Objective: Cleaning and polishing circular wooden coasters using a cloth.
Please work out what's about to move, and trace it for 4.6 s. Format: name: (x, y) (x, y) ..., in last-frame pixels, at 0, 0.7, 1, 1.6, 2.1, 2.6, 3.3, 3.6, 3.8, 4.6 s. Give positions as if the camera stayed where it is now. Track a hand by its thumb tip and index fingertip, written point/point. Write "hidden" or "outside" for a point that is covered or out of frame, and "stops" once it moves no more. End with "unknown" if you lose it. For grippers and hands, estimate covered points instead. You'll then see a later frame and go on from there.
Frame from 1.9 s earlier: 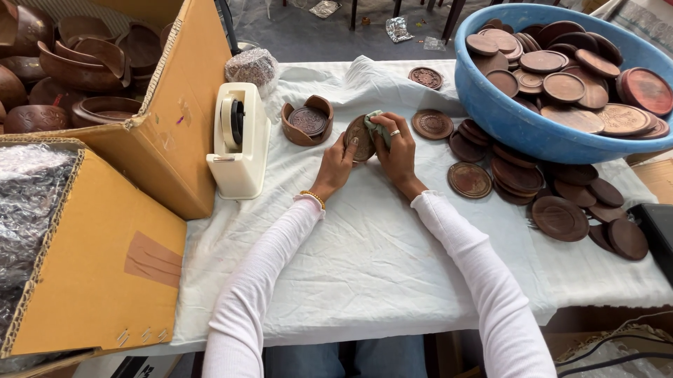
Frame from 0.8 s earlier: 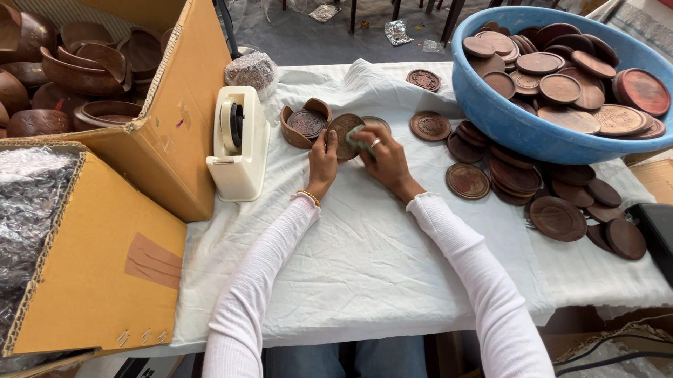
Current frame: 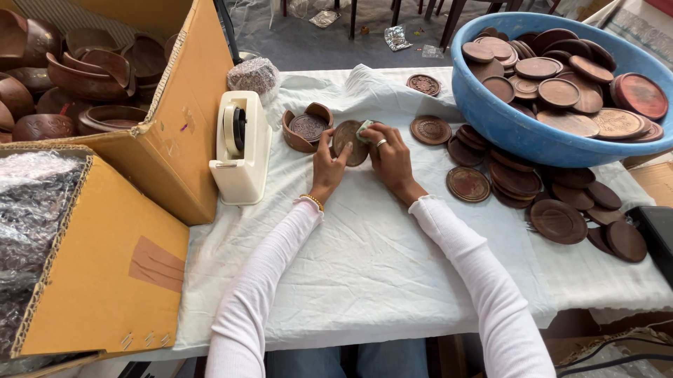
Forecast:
small green polishing cloth: (365, 131) (349, 145) (364, 137) (368, 144) (359, 152) (352, 160) (353, 170) (358, 166) (365, 143) (353, 157)
left hand: (349, 141)/(341, 135) (335, 139)/(334, 139) (343, 145)/(335, 141) (348, 144)/(344, 138) (340, 140)/(342, 134) stops
right hand: (372, 143)/(366, 130) (356, 166)/(344, 154) (369, 151)/(362, 134) (378, 156)/(364, 138) (375, 166)/(359, 151) (362, 169)/(351, 161) (356, 179)/(345, 165) (369, 167)/(357, 163) (379, 152)/(364, 144) (366, 164)/(358, 158)

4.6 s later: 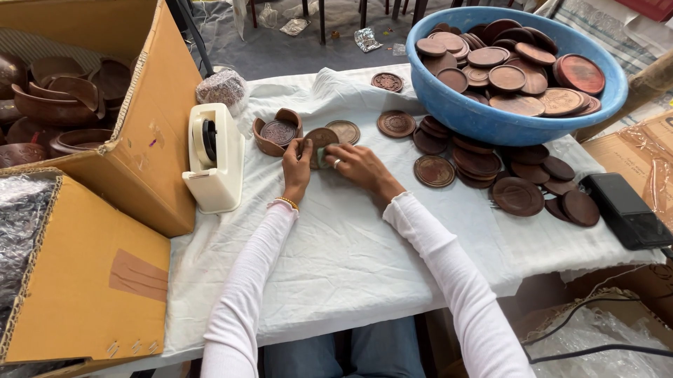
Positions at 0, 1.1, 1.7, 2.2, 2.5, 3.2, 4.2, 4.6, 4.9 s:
carved round wooden coaster: (321, 147) (321, 157) (324, 153) (326, 149) (327, 150) (330, 156) (334, 155) (337, 154) (339, 152)
small green polishing cloth: (323, 159) (321, 166) (319, 171) (336, 153) (340, 151) (333, 146) (341, 148) (349, 141) (344, 144)
left hand: (307, 139)/(307, 141) (312, 142)/(312, 140) (316, 149)/(313, 133) (320, 151)/(310, 132) (321, 142)/(323, 137) (315, 141)/(323, 143) (320, 143)/(326, 137) (326, 144)/(332, 136) (342, 171)/(336, 131)
right hand: (336, 164)/(327, 159) (332, 172)/(322, 163) (331, 178)/(319, 170) (349, 161)/(338, 154) (349, 159)/(339, 155) (346, 156)/(330, 146) (345, 155)/(341, 145) (351, 148)/(346, 136) (347, 150)/(337, 143)

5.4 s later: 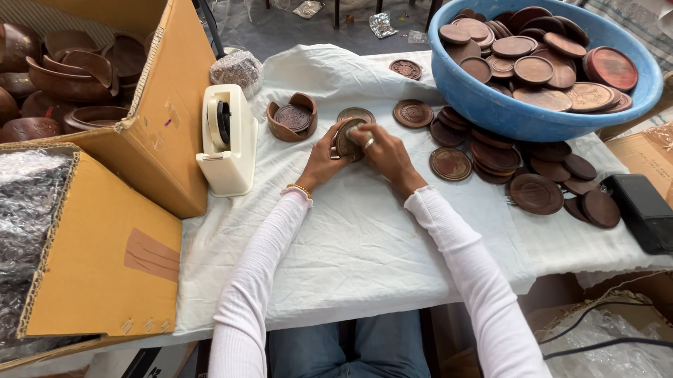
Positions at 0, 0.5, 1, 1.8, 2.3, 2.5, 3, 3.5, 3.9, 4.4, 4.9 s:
small green polishing cloth: (354, 134) (346, 142) (357, 127) (362, 125) (363, 123) (350, 136) (356, 129) (362, 125) (355, 128) (357, 126) (365, 124)
right hand: (360, 142)/(349, 130) (350, 151)/(340, 142) (362, 132)/(359, 122) (368, 130)/(366, 119) (367, 128)/(364, 119) (361, 141)/(351, 130) (361, 137)/(358, 125) (368, 132)/(363, 121) (363, 142)/(353, 128) (364, 136)/(356, 123) (373, 133)/(363, 120)

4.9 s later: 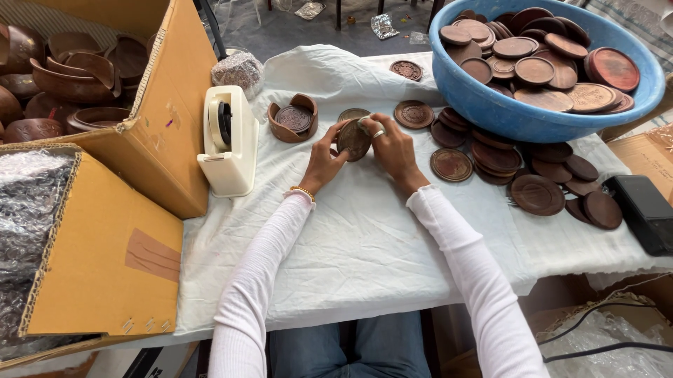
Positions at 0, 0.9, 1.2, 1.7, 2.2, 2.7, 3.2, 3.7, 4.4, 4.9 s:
carved round wooden coaster: (353, 140) (353, 141) (353, 140) (353, 140) (349, 138) (351, 144) (348, 140) (351, 134) (287, 107) (287, 113)
small green polishing cloth: (365, 125) (342, 138) (356, 128) (359, 126) (365, 125) (364, 129) (350, 134) (343, 151) (415, 110) (415, 112)
left hand: (349, 151)/(347, 118) (347, 153)/(346, 125) (353, 154)/(349, 121) (354, 156)/(349, 121) (351, 147)/(344, 121) (337, 131)/(340, 128) (331, 128)/(340, 122) (338, 131)/(338, 123) (288, 110)/(268, 92) (297, 130)/(273, 103)
right hand: (373, 134)/(363, 120) (348, 148)/(340, 139) (371, 136)/(360, 124) (367, 132)/(361, 122) (366, 131)/(364, 121) (366, 137)/(361, 127) (354, 140)/(346, 133) (350, 154)/(342, 145) (419, 113)/(417, 108) (420, 115)/(416, 109)

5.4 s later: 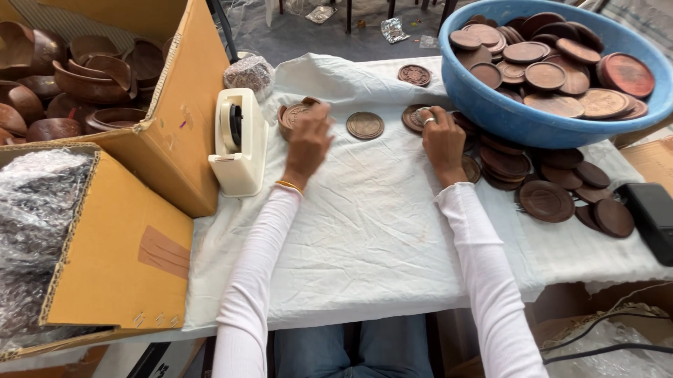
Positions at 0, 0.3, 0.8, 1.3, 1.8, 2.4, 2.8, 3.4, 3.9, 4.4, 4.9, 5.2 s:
round wooden coaster: (365, 125) (368, 126) (369, 127) (362, 137) (357, 140) (352, 145) (354, 145) (353, 148) (352, 149) stops
small green polishing cloth: (423, 113) (421, 117) (413, 115) (353, 134) (356, 134) (360, 135) (359, 134) (361, 142) (359, 136) (359, 135) (364, 143) (364, 138)
left hand: (334, 136)/(328, 115) (379, 134)/(357, 109) (365, 134)/(357, 126) (347, 151)/(346, 139) (346, 150)/(347, 139) (350, 153)/(346, 141) (351, 154)/(348, 141) (354, 156)/(351, 142) (356, 157)/(350, 149) (353, 158)/(349, 150) (359, 159)/(352, 146) (353, 158)/(352, 147)
right hand: (427, 118)/(424, 112) (425, 123)/(421, 115) (419, 120)/(415, 112) (357, 156)/(335, 137) (362, 154)/(341, 137) (367, 151)/(350, 122) (361, 151)/(345, 128) (360, 145)/(358, 116) (357, 149)/(338, 133) (353, 153)/(337, 131) (370, 145)/(366, 120) (359, 149)/(348, 126)

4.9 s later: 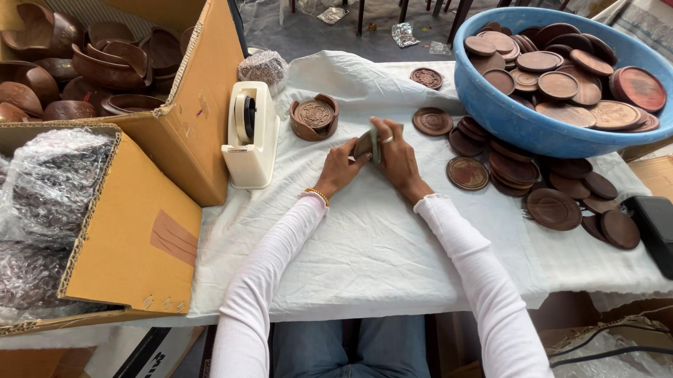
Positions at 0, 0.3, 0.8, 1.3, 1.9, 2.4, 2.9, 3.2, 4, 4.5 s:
left hand: (369, 157)/(362, 143) (363, 155)/(362, 144) (362, 156)/(363, 145) (364, 156)/(364, 144) (361, 160)/(361, 150) (359, 160)/(358, 156) (367, 159)/(365, 143) (369, 160)/(367, 148) (359, 159)/(357, 159) (364, 158)/(363, 148)
right hand: (380, 144)/(378, 117) (369, 146)/(361, 122) (367, 150)/(356, 125) (378, 145)/(373, 118) (366, 149)/(350, 132) (367, 149)/(346, 139) (379, 134)/(370, 118) (384, 138)/(376, 122) (364, 151)/(348, 138) (374, 143)/(369, 121)

